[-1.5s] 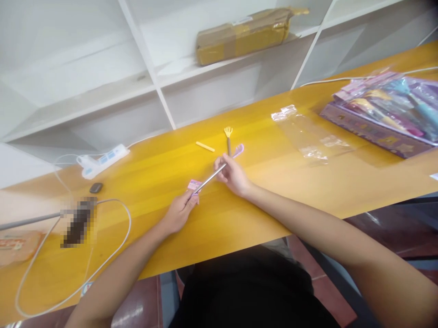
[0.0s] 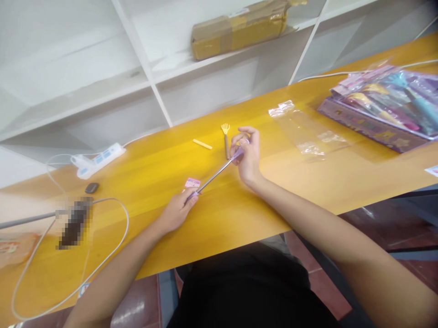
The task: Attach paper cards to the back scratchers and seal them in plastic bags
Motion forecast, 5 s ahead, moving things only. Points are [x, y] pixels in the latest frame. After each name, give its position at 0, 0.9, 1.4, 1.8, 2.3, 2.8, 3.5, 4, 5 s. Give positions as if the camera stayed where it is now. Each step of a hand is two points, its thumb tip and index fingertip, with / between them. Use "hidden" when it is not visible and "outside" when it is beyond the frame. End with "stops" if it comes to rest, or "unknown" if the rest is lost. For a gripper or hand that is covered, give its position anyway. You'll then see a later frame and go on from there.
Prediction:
purple telescopic back scratcher: [214, 177] [212, 177] [213, 177] [213, 178] [211, 180] [211, 181] [205, 185] [203, 188] [201, 190]
right hand: [241, 136]/[236, 134] [238, 143]/[234, 148] [231, 151]/[231, 150] [225, 155]/[228, 151] [221, 162]/[227, 158] unknown

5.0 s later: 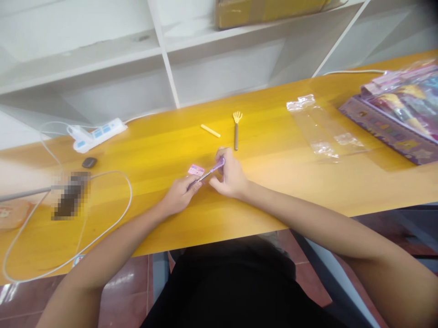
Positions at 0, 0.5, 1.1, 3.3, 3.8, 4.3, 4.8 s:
purple telescopic back scratcher: [205, 177] [205, 178] [200, 173] [342, 123] [358, 143] [325, 133] [203, 187]
left hand: [202, 183]/[203, 185] [201, 183]/[204, 186] [198, 179]/[201, 181] [209, 195]/[199, 205] [211, 200]/[198, 210] [208, 198]/[197, 209] [204, 190]/[194, 204]
right hand: [211, 177]/[219, 163] [213, 180]/[216, 165] [208, 170]/[207, 152] unknown

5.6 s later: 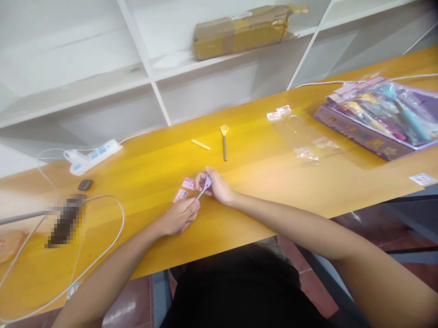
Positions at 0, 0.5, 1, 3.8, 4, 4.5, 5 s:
purple telescopic back scratcher: [198, 197] [197, 195] [197, 196] [266, 161] [209, 195] [199, 202] [199, 202]
right hand: [206, 162]/[198, 188] [205, 164]/[200, 189] [204, 165]/[196, 194] [348, 66]/[329, 104] [242, 147]/[226, 176] [211, 173]/[202, 195] [208, 176]/[197, 201]

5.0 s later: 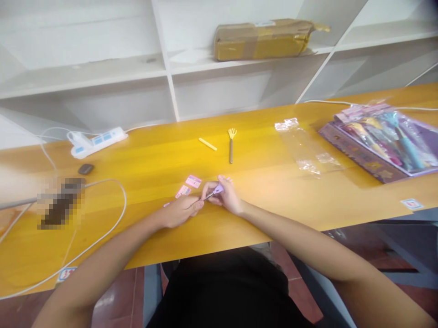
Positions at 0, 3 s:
purple telescopic back scratcher: [204, 199] [299, 160]

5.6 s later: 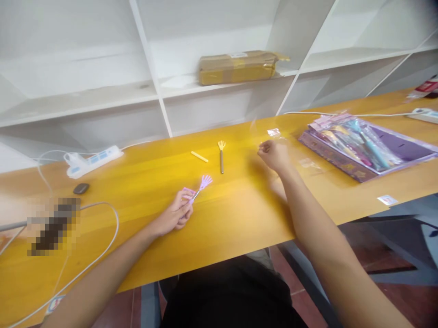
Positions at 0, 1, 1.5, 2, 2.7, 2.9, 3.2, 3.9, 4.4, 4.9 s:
purple telescopic back scratcher: [196, 195] [195, 192] [220, 172] [205, 190] [202, 195] [201, 196] [196, 192] [182, 194] [178, 191] [180, 196]
clear plastic bag: [275, 169] [187, 195] [163, 183] [161, 182] [178, 190] [176, 193] [170, 186] [157, 189] stops
left hand: [192, 203]/[193, 200] [197, 212]/[192, 213] [169, 186]/[169, 187] [163, 186]/[163, 189] [181, 195]/[180, 195] [185, 199]/[183, 197] [170, 188]/[168, 185] [173, 188]/[174, 189] [165, 182]/[168, 186] [173, 187]/[175, 191]
right hand: [261, 149]/[259, 148] [196, 191]/[193, 194] [218, 170]/[216, 180] [204, 188]/[200, 190] [203, 194]/[197, 185] [203, 196]/[196, 184] [202, 193]/[196, 184] [199, 201]/[193, 183] [201, 208]/[197, 203] [205, 220]/[200, 208]

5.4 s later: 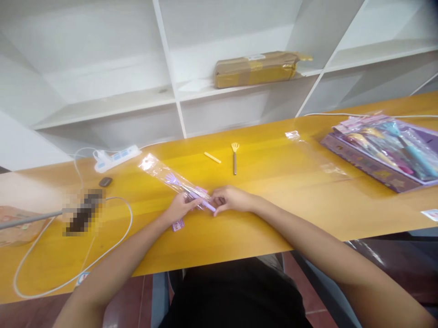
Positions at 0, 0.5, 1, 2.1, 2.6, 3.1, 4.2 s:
purple telescopic back scratcher: [191, 193] [188, 188] [187, 186] [184, 187] [184, 188] [184, 189] [189, 192]
clear plastic bag: [176, 180] [183, 182] [182, 182] [174, 179] [174, 182] [176, 182] [184, 186]
left hand: [203, 200]/[201, 202] [206, 206]/[208, 200] [205, 205]/[206, 203] [205, 202]/[205, 205] [207, 209]/[206, 205] [207, 208]/[206, 206] [207, 210]/[210, 209]
right hand: [213, 218]/[215, 207] [206, 215]/[216, 205] [207, 211]/[213, 207] [212, 205]/[209, 203] [210, 206]/[208, 196] [209, 205]/[207, 193] [209, 205]/[211, 209]

